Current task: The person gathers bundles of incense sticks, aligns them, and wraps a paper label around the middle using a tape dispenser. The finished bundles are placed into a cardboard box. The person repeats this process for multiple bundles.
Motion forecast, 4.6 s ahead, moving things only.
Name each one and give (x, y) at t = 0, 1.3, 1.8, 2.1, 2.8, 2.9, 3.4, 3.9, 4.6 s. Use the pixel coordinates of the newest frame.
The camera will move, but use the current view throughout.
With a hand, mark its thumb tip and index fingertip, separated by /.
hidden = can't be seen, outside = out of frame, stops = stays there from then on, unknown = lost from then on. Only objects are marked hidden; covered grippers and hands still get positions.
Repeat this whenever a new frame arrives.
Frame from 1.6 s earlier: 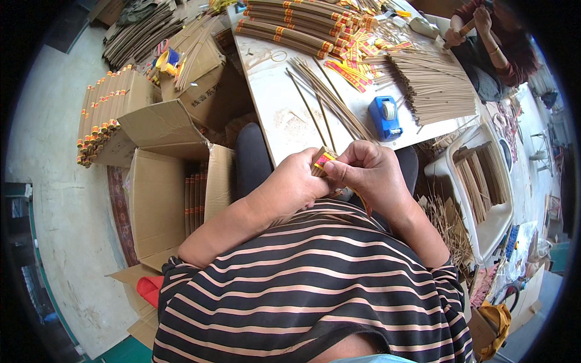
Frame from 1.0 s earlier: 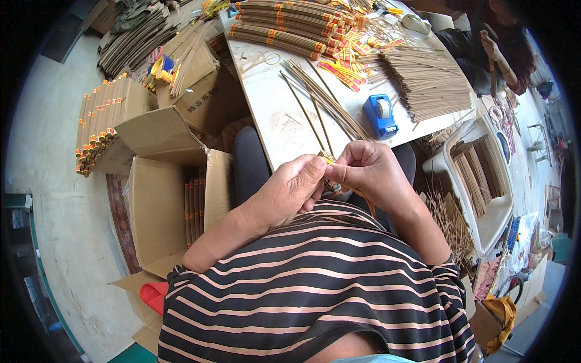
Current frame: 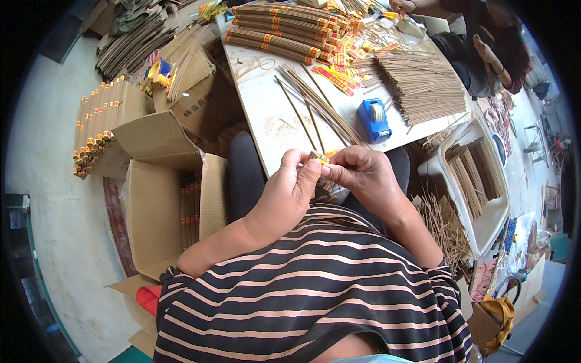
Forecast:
bundle of brown incense sticks with red and yellow bands: (304, 189) (329, 210) (320, 209) (314, 209) (308, 196) (311, 193) (295, 203) (298, 205) (303, 211)
red and yellow paper label: (320, 160) (340, 174) (347, 192) (345, 190) (322, 167) (324, 166) (313, 173) (315, 181) (327, 184)
left hand: (318, 165)/(314, 162) (340, 184)/(338, 161) (327, 168)/(344, 164) (334, 172)/(353, 173) (319, 170)/(321, 162) (320, 170)/(320, 168) (310, 164)/(314, 171) (306, 169)/(322, 181) (324, 185)/(328, 193)
right hand: (321, 172)/(332, 171) (346, 200)/(338, 186) (352, 199)/(337, 188) (357, 200)/(340, 193) (324, 175)/(333, 174) (324, 175)/(330, 177) (322, 181)/(324, 179) (322, 190)/(322, 168) (328, 203)/(338, 181)

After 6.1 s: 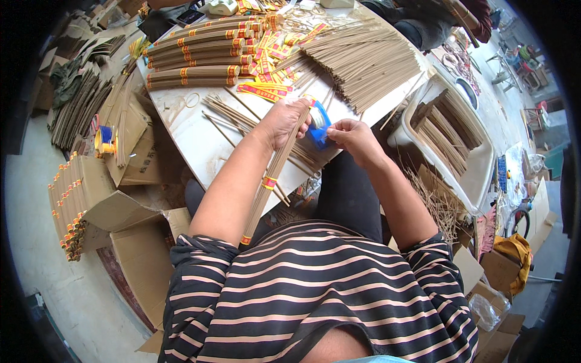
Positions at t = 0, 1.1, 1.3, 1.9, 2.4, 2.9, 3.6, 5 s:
bundle of brown incense sticks with red and yellow bands: (271, 178) (273, 179) (272, 179) (267, 176) (238, 249) (241, 260) (246, 260) (260, 243)
red and yellow paper label: (308, 101) (309, 102) (310, 102) (302, 96) (280, 163) (280, 180) (280, 181) (281, 191)
small piece of clear tape: hidden (330, 143) (329, 144) (329, 153) (305, 183) (290, 186) hidden hidden
left hand: (311, 98)/(310, 109) (311, 97)/(310, 109) (312, 99)/(310, 110) (304, 91)/(304, 102) (286, 170)/(290, 174) (296, 195)/(297, 191) (293, 202)/(296, 193) (260, 188)/(286, 153)
right hand: (327, 131)/(329, 134) (332, 145)/(334, 147) (332, 147)/(334, 149) (338, 140)/(338, 144) (309, 192)/(321, 192) (293, 194)/(304, 188) (289, 192)/(309, 183) (289, 203)/(297, 182)

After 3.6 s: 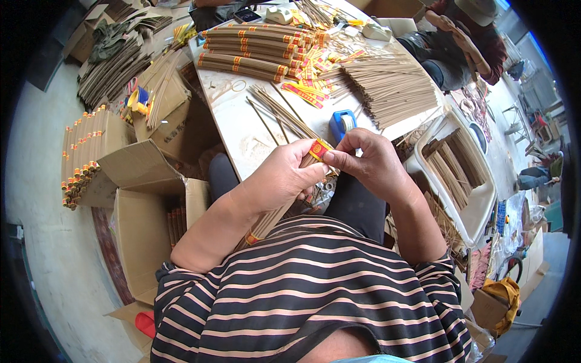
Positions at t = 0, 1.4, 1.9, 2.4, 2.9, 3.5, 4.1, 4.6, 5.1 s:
bundle of brown incense sticks with red and yellow bands: (271, 216) (291, 197) (284, 192) (240, 135) (246, 132) (263, 154) (233, 136) (249, 117) (229, 123)
red and yellow paper label: (320, 150) (320, 156) (309, 148) (218, 57) (166, 65) (158, 76) (153, 83) (223, 41) (181, 54)
left hand: (327, 168)/(329, 163) (310, 142)/(327, 132) (296, 133)/(326, 121) (226, 66)/(250, 46) (193, 49)/(191, 56) (200, 59)/(207, 83) (141, 59)/(151, 65) (261, 118)/(269, 121) (245, 112)/(241, 119)
right hand: (325, 159)/(340, 159) (326, 165)/(333, 154) (320, 152)/(313, 146) (317, 131)/(311, 136) (268, 164)/(273, 136) (248, 172)/(261, 169) (293, 201)/(270, 141) (257, 171)/(256, 163) (251, 189)/(258, 184)

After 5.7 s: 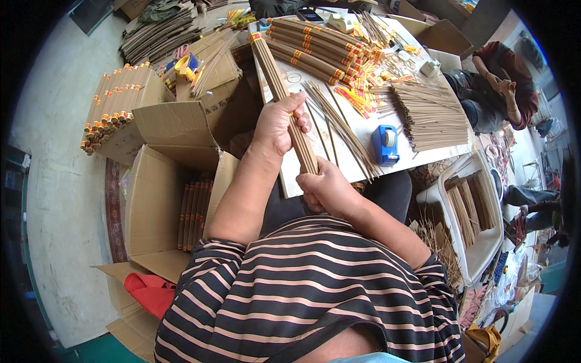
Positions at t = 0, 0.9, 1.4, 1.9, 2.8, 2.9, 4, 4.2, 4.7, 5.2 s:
bundle of brown incense sticks with red and yellow bands: (289, 111) (292, 109) (292, 111) (289, 109) (276, 104) (276, 104) (273, 115) (270, 115) (274, 108) (290, 112)
red and yellow paper label: (256, 37) (249, 2) outside outside (225, 2) (226, 2) (212, 8) (211, 13) (269, 17) (302, 22)
left hand: (303, 92)/(295, 105) (309, 118)/(307, 126) (320, 119)/(312, 130) (317, 118)/(305, 130) (246, 91)/(299, 90) (248, 93)/(300, 92) (265, 127)/(292, 110) (250, 97)/(296, 93) (259, 83)/(290, 90) (282, 83)/(311, 93)
right hand: (300, 181)/(303, 177) (304, 202)/(302, 193) (300, 197)/(301, 188) (299, 201)/(299, 192) (289, 196)/(287, 184) (289, 196)/(287, 184) (296, 209)/(291, 200) (294, 207)/(287, 198) (284, 200)/(295, 133) (274, 216)/(274, 137)

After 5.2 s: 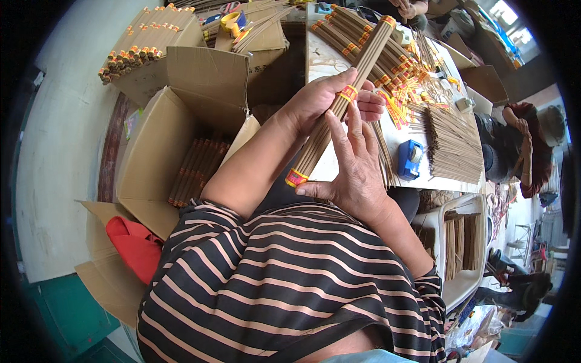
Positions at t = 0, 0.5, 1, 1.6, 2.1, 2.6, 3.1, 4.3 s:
bundle of brown incense sticks with red and yellow bands: (346, 97) (340, 109) (329, 151) (338, 167) (342, 176) (343, 177) (348, 188) (342, 180)
red and yellow paper label: (389, 21) (401, 35) (411, 82) hidden hidden hidden hidden hidden
left hand: (350, 67)/(370, 87) (347, 83)/(364, 94) (338, 132)/(356, 140) (347, 191)/(343, 172) (359, 196)/(346, 173) (357, 197)/(351, 173) (360, 214)/(353, 203) (354, 192)/(351, 180)
right hand: (301, 193)/(331, 114) (318, 171)/(360, 104) (334, 160)/(382, 95) (446, 112)/(440, 124) (442, 122)/(439, 133) (452, 130)/(449, 140) (463, 131)/(457, 146) (442, 146)/(448, 155)

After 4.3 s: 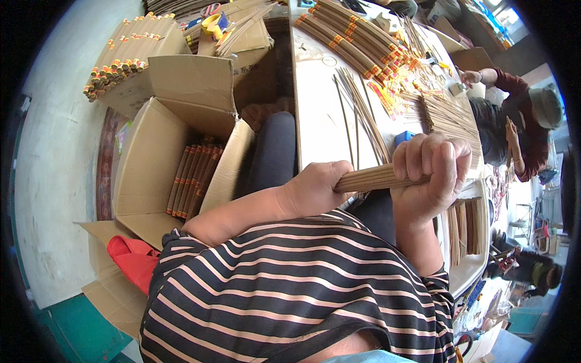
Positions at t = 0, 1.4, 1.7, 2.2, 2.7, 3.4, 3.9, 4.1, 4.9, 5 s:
bundle of brown incense sticks with red and yellow bands: (340, 183) (326, 162) (337, 168) (347, 166) (342, 141) stops
red and yellow paper label: hidden (437, 96) (429, 79) (447, 89) (425, 42) (402, 19) (406, 16) (410, 18) (410, 21) (403, 17)
left hand: (353, 192)/(349, 180) (343, 174)/(336, 162) (351, 195)/(346, 178) (352, 179)/(355, 174) (338, 146)/(349, 146) (338, 139)/(347, 129) (341, 139)/(350, 128) (341, 140)/(350, 129) (338, 142)/(348, 132) (336, 142)/(349, 132)
right hand: (444, 145)/(450, 154) (459, 87)/(437, 69) (400, 82)/(387, 78) (426, 87)/(418, 111) (429, 92)/(407, 80) (352, 153)/(355, 141) (355, 160)/(363, 146) (352, 154)/(362, 146) (355, 155)/(358, 142) (357, 153)/(356, 146)

